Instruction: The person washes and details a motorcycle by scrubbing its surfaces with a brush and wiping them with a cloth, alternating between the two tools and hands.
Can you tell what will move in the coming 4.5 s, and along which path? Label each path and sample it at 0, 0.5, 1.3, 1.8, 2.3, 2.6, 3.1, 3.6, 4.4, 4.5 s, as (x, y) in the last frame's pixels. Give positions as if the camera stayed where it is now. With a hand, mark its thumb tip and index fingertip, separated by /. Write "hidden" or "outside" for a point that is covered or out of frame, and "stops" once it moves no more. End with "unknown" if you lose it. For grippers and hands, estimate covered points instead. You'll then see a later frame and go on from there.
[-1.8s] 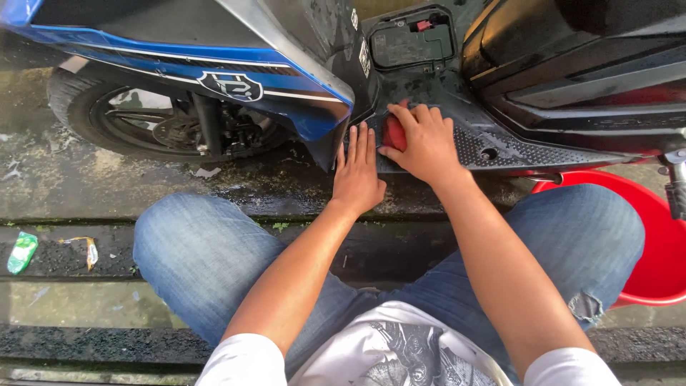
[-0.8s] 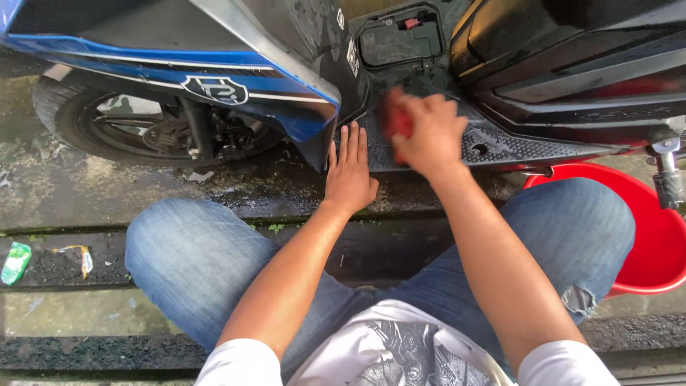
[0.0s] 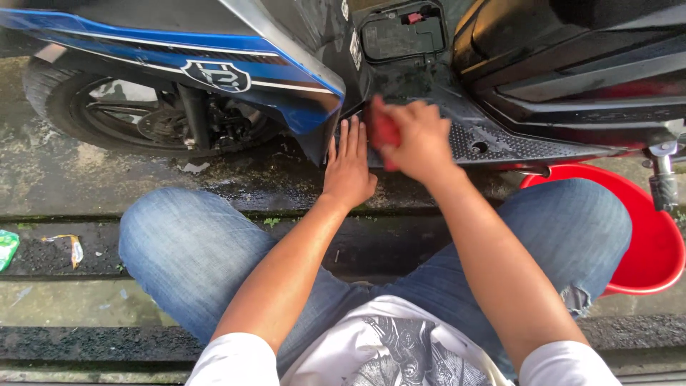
red cleaning cloth: (384, 131) (414, 107) (391, 108) (398, 85) (409, 82) (375, 97) (378, 91) (372, 91) (357, 134) (365, 118)
left hand: (367, 176)/(362, 126) (366, 172)/(363, 125) (368, 175)/(362, 126) (368, 174)/(363, 124) (366, 174)/(362, 124) (368, 175)/(361, 125) (371, 175)/(363, 126) (370, 173)/(361, 128) (370, 175)/(365, 147) (369, 176)/(362, 136)
right hand: (387, 151)/(386, 111) (414, 127)/(422, 90) (392, 136)/(398, 85) (387, 114)/(402, 76) (409, 114)/(416, 77) (375, 123)/(381, 88) (379, 115)/(377, 79) (372, 121)/(372, 89) (371, 137)/(357, 120) (378, 127)/(372, 99)

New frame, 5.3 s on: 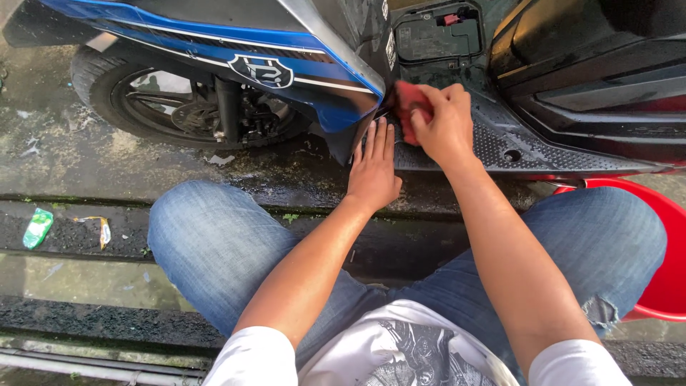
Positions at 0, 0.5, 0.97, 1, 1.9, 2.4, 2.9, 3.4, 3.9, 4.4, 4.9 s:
red cleaning cloth: (413, 108) (403, 127) (428, 108) (425, 110) (386, 142) (364, 160) (378, 168) (350, 184) (352, 178) (352, 186) (353, 171)
left hand: (390, 176)/(390, 126) (390, 177)/(388, 131) (397, 185)/(398, 137) (399, 186)/(400, 138) (411, 160)/(418, 112) (415, 164)/(413, 124) (370, 172)/(369, 175) (334, 168)/(323, 176) (330, 155)/(333, 157) (339, 165)/(335, 168) (329, 146)/(333, 143)
right hand: (416, 117)/(420, 90) (410, 132)/(402, 113) (429, 115)/(432, 92) (428, 117)/(430, 93) (395, 133)/(388, 113) (395, 138)/(388, 117) (376, 179)/(368, 153) (361, 204)/(346, 165) (383, 159)/(377, 144) stops

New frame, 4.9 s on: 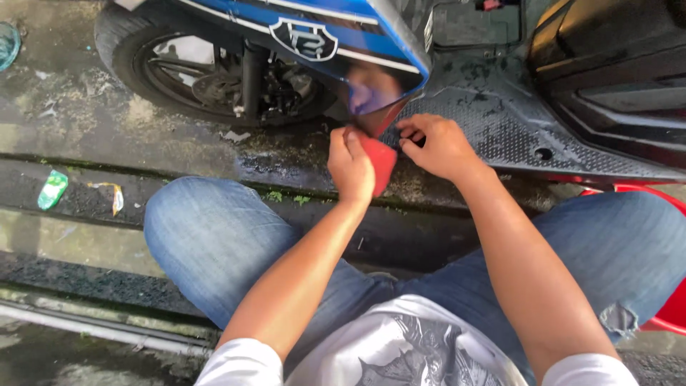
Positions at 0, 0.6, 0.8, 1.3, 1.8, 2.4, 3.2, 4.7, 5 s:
red cleaning cloth: (375, 161) (376, 160) (371, 159) (357, 159) (366, 139) (364, 147) (367, 143) (361, 156) (364, 138)
left hand: (352, 133)/(356, 130) (349, 132)/(355, 129) (343, 133)/(347, 131) (349, 129)/(340, 128) (342, 110)/(340, 106) (336, 126)/(335, 125) (336, 121)/(336, 122) (337, 126)/(329, 129) (335, 99)/(337, 101)

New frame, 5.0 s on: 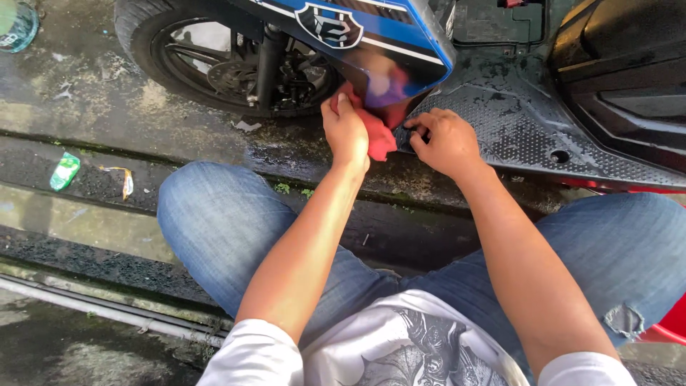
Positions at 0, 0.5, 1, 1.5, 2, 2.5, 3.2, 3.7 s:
red cleaning cloth: (372, 130) (370, 147) (374, 117) (407, 116) (404, 11) (416, 8) (449, 62) (422, 16)
left hand: (345, 88)/(347, 90) (346, 119)/(343, 122) (339, 83)/(342, 79) (402, 141)/(376, 107) (352, 28)/outside (375, 38)/outside (375, 28)/outside (370, 28)/outside
right hand: (416, 136)/(413, 128) (415, 138)/(414, 130) (424, 122)/(419, 113) (400, 134)/(414, 95) (402, 62)/outside (421, 54)/outside (438, 86)/(480, 20) (402, 60)/outside

